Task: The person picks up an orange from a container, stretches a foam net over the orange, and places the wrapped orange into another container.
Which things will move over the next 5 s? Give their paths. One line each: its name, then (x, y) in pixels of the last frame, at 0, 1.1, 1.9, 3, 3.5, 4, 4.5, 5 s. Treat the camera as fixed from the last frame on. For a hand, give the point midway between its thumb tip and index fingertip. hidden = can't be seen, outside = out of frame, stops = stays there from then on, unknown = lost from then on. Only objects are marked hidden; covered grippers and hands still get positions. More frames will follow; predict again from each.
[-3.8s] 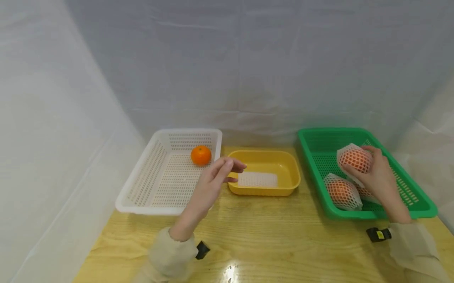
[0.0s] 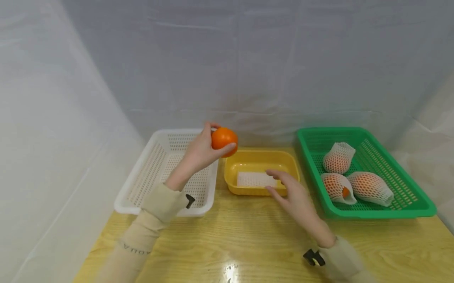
orange: hidden (270, 177) (263, 208) (258, 221) stops
white foam net sleeve: (256, 180) (256, 180) (256, 180) (256, 180) (256, 180) (256, 180) (255, 179) (256, 161)

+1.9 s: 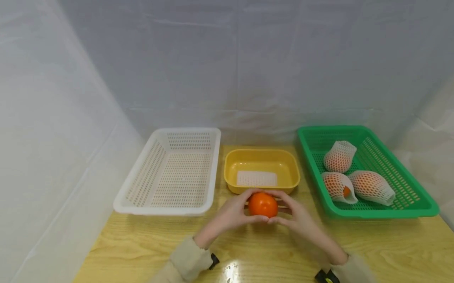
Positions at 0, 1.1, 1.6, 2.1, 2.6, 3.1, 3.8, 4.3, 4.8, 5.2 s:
orange: (262, 207) (257, 220) stops
white foam net sleeve: (257, 178) (257, 178) (257, 178) (257, 178) (254, 177) (255, 160) (267, 151) (268, 162) (260, 163) (266, 179)
left hand: (259, 202) (253, 209) (253, 209) (254, 209) (252, 207) (251, 197) (247, 174) (245, 170) (237, 166) (249, 175)
right hand: (259, 203) (256, 209) (262, 173) (255, 167) (257, 175) (259, 161) (264, 158) (259, 168) (254, 176) (257, 182)

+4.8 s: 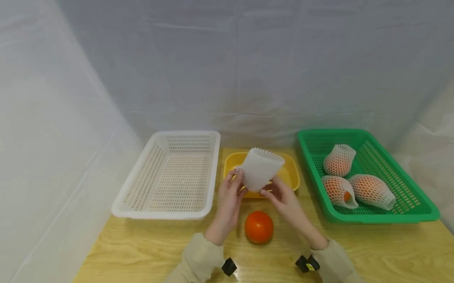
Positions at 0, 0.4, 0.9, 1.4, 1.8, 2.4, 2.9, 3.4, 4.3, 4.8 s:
orange: (259, 227) (259, 227) (259, 227) (259, 227) (259, 227) (259, 227) (259, 227) (259, 227) (254, 213) (256, 215)
white foam net sleeve: (260, 168) (267, 185) (263, 189) (265, 187) (265, 189) (259, 210) (258, 223) (259, 226) (254, 212) (256, 215)
left hand: (237, 170) (249, 179) (252, 181) (253, 179) (248, 182) (243, 198) (243, 207) (242, 208) (238, 193) (244, 192)
right hand: (254, 180) (257, 186) (256, 185) (259, 182) (262, 188) (265, 198) (264, 210) (264, 213) unknown

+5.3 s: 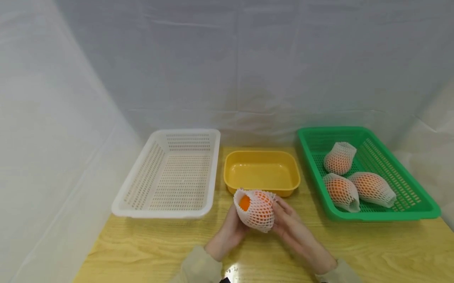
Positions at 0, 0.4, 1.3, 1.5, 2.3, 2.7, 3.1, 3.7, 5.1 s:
orange: (256, 210) (257, 209) (251, 203) (252, 200) (263, 198) (258, 199) (256, 204) (257, 203) (302, 163)
white foam net sleeve: (255, 210) (257, 209) (251, 205) (253, 203) (263, 200) (258, 202) (256, 205) (257, 204) (303, 164)
right hand: (264, 196) (264, 199) (261, 197) (262, 192) (259, 191) (253, 194) (251, 198) (251, 194) (297, 159)

